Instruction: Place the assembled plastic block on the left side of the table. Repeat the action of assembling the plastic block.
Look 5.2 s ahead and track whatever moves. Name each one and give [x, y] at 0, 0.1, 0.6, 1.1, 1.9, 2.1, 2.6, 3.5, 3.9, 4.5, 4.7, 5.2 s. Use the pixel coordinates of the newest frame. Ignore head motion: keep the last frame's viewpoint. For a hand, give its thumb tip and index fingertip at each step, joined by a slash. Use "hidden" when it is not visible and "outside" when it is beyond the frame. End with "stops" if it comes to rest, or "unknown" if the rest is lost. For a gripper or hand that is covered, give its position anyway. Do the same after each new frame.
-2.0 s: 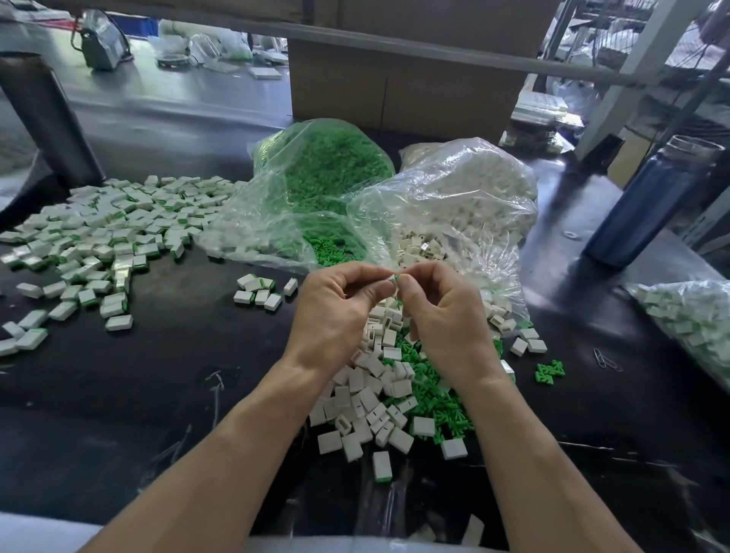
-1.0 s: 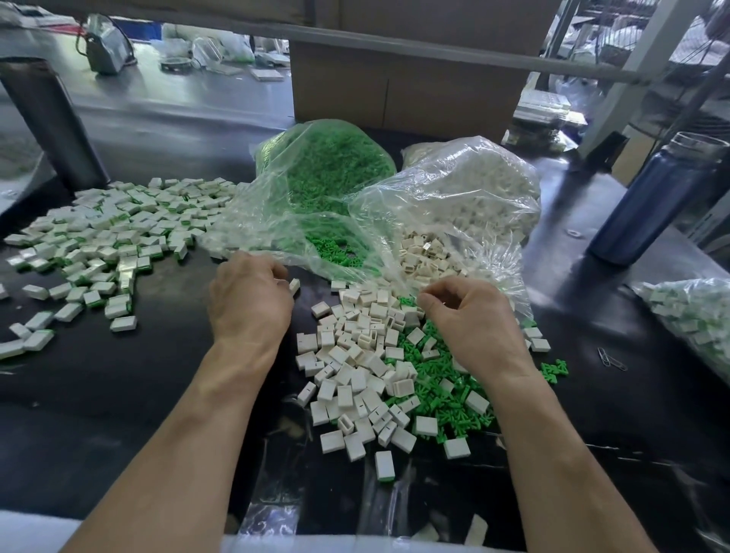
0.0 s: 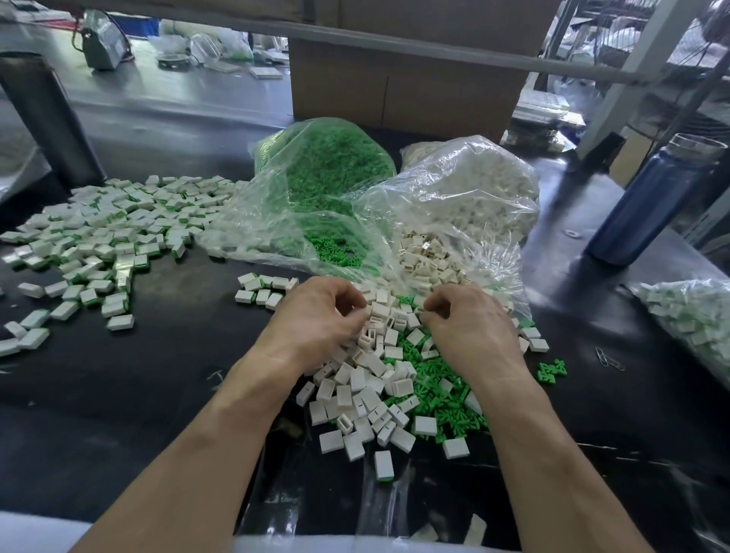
white plastic block shell: hidden hidden [369, 285] [376, 273] [382, 281] [387, 283] [384, 286] [381, 290] [384, 291] [383, 282] [384, 283] hidden
green plastic insert: hidden hidden hidden hidden [403, 281] [398, 278] [396, 277] [394, 292] [392, 291] [390, 276] stops
left hand: [369, 310]/[367, 308] [366, 302]/[367, 299] [368, 290]/[367, 276] [372, 281]/[371, 263] [382, 288]/[389, 272] [390, 292]/[391, 275] [395, 293]/[390, 277] [387, 303]/[388, 280] [389, 303]/[389, 284] [382, 282]/[383, 278] [384, 282]/[386, 283] [380, 279]/[380, 279]
right hand: [425, 308]/[425, 305] [427, 309]/[427, 308] [418, 312]/[421, 312] [424, 308]/[425, 310] [411, 277]/[411, 280] [408, 275]/[405, 282] [407, 273]/[403, 281] [400, 294]/[398, 300] [395, 292]/[393, 299] [393, 286]/[394, 270] [394, 290]/[392, 263] [385, 284]/[389, 259]

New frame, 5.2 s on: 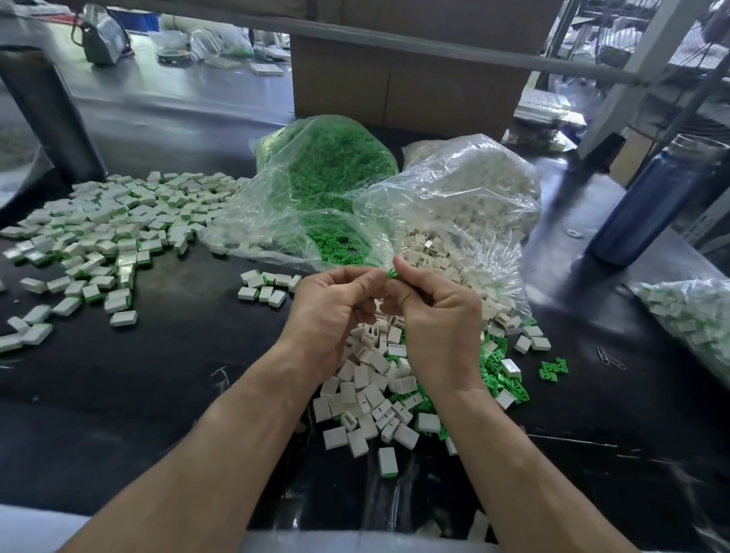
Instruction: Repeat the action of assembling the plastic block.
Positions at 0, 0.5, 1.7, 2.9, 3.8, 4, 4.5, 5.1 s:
green plastic insert: [392, 274] [391, 276] hidden hidden [404, 279] [411, 276] [430, 281] [432, 284]
left hand: [384, 276]/[383, 277] [381, 279]/[387, 280] [405, 290]/[402, 273] [402, 299]/[405, 278] [398, 282]/[400, 276] [401, 281]/[401, 276] [422, 290]/[425, 287] [426, 292]/[427, 290]
right hand: [389, 282]/[393, 257] [388, 285]/[393, 261] [410, 273]/[404, 297] [406, 276]/[403, 298] [411, 267]/[403, 289] [430, 253]/[397, 293] [440, 261]/[390, 267] [434, 265]/[388, 273]

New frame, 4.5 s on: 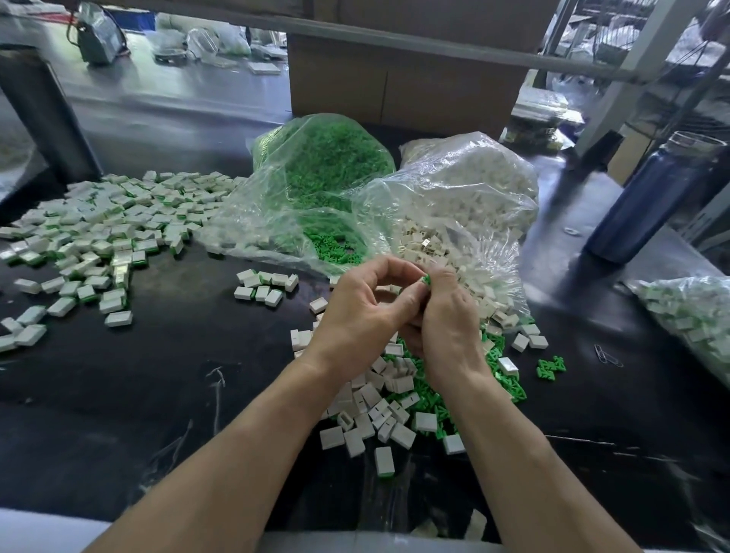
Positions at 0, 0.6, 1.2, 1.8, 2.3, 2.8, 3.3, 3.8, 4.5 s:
white plastic block shell: hidden hidden hidden hidden [415, 276] [390, 276] [394, 281] [397, 286] [385, 285]
green plastic insert: [427, 279] [429, 282] [429, 280] [421, 279] [420, 273] [393, 273] [397, 279] [400, 284] [391, 285]
left hand: [419, 288]/[421, 285] [423, 290]/[424, 289] [422, 289]/[424, 286] [420, 289]/[421, 288] [415, 281]/[415, 278] [382, 279]/[389, 270] [385, 284]/[391, 275] [386, 289]/[396, 278] [380, 283]/[388, 280]
right hand: [437, 259]/[386, 266] [431, 263]/[385, 272] [432, 265]/[386, 272] [428, 269]/[385, 282] [437, 252]/[392, 271] [396, 279]/[396, 275] [396, 282]/[398, 284] [399, 288]/[402, 294] [388, 301]/[394, 284]

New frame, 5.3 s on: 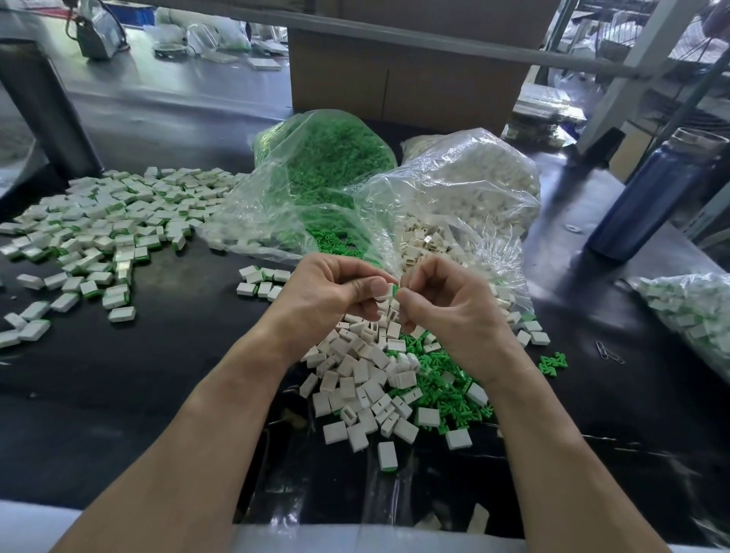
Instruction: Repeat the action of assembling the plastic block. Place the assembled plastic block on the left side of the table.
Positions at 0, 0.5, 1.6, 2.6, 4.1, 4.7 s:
white plastic block shell: [386, 291] [385, 283] [391, 282] hidden [265, 280] [265, 280]
left hand: [388, 287]/[395, 284] [386, 279]/[389, 279] [386, 280]/[390, 277] [295, 267]/[304, 268] [378, 282]/[376, 286] [385, 287]/[383, 291]
right hand: [398, 300]/[405, 294] [398, 291]/[393, 276] [396, 289]/[396, 280] [411, 284]/[410, 284] [420, 317]/[422, 318] [415, 322]/[420, 323]

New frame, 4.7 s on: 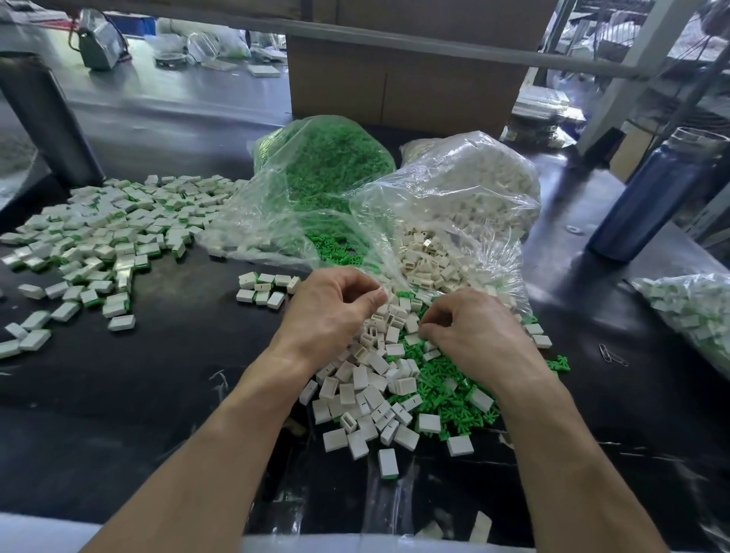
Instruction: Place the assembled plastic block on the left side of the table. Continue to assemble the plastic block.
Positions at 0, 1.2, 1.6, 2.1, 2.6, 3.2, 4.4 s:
white plastic block shell: [381, 293] [391, 280] [395, 280] [394, 280] [401, 279] [397, 287] hidden
green plastic insert: hidden hidden [408, 274] [402, 277] [408, 274] [402, 283] [431, 282]
left hand: [384, 292]/[383, 296] [388, 285]/[392, 280] [388, 284]/[396, 273] [392, 285]/[397, 281] [405, 289]/[405, 283] [400, 292]/[401, 290] [426, 294]/[427, 290]
right hand: [415, 326]/[420, 328] [422, 287]/[411, 281] [413, 285]/[414, 270] [409, 284]/[406, 267] [412, 277]/[411, 269] [405, 293]/[402, 279] [437, 265]/[389, 279]

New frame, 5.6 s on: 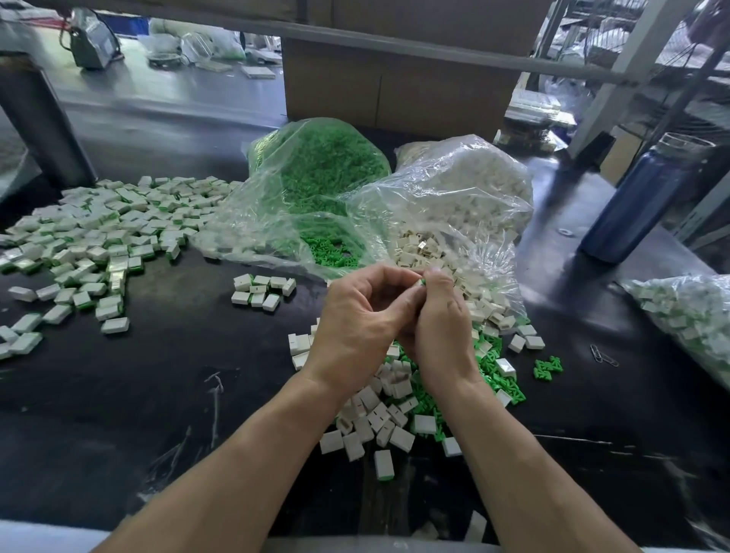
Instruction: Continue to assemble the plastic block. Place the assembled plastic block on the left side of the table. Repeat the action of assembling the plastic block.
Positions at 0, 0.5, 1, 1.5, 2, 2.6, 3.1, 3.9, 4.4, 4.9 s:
white plastic block shell: hidden [350, 283] [303, 279] [261, 276] stops
green plastic insert: [423, 282] [363, 281] [313, 280] [271, 279] stops
white plastic block shell: hidden hidden hidden hidden hidden [367, 270] [378, 275] [387, 282] [392, 289] [387, 281]
left hand: [420, 292]/[423, 287] [362, 283]/[362, 275] [268, 271]/[270, 267] [374, 306]/[369, 294] [364, 308]/[365, 304] [362, 276]/[365, 259] [375, 279]/[381, 262] [387, 283]/[389, 269] [393, 295]/[392, 292] [387, 286]/[389, 283]
right hand: [431, 262]/[382, 284] [415, 271]/[404, 306] [417, 282]/[413, 304] [415, 324]/[415, 326] [405, 335]/[416, 334] [408, 291]/[409, 282] [408, 281]/[403, 264] [398, 286]/[399, 278] [400, 284]/[405, 277] [397, 278]/[400, 273]

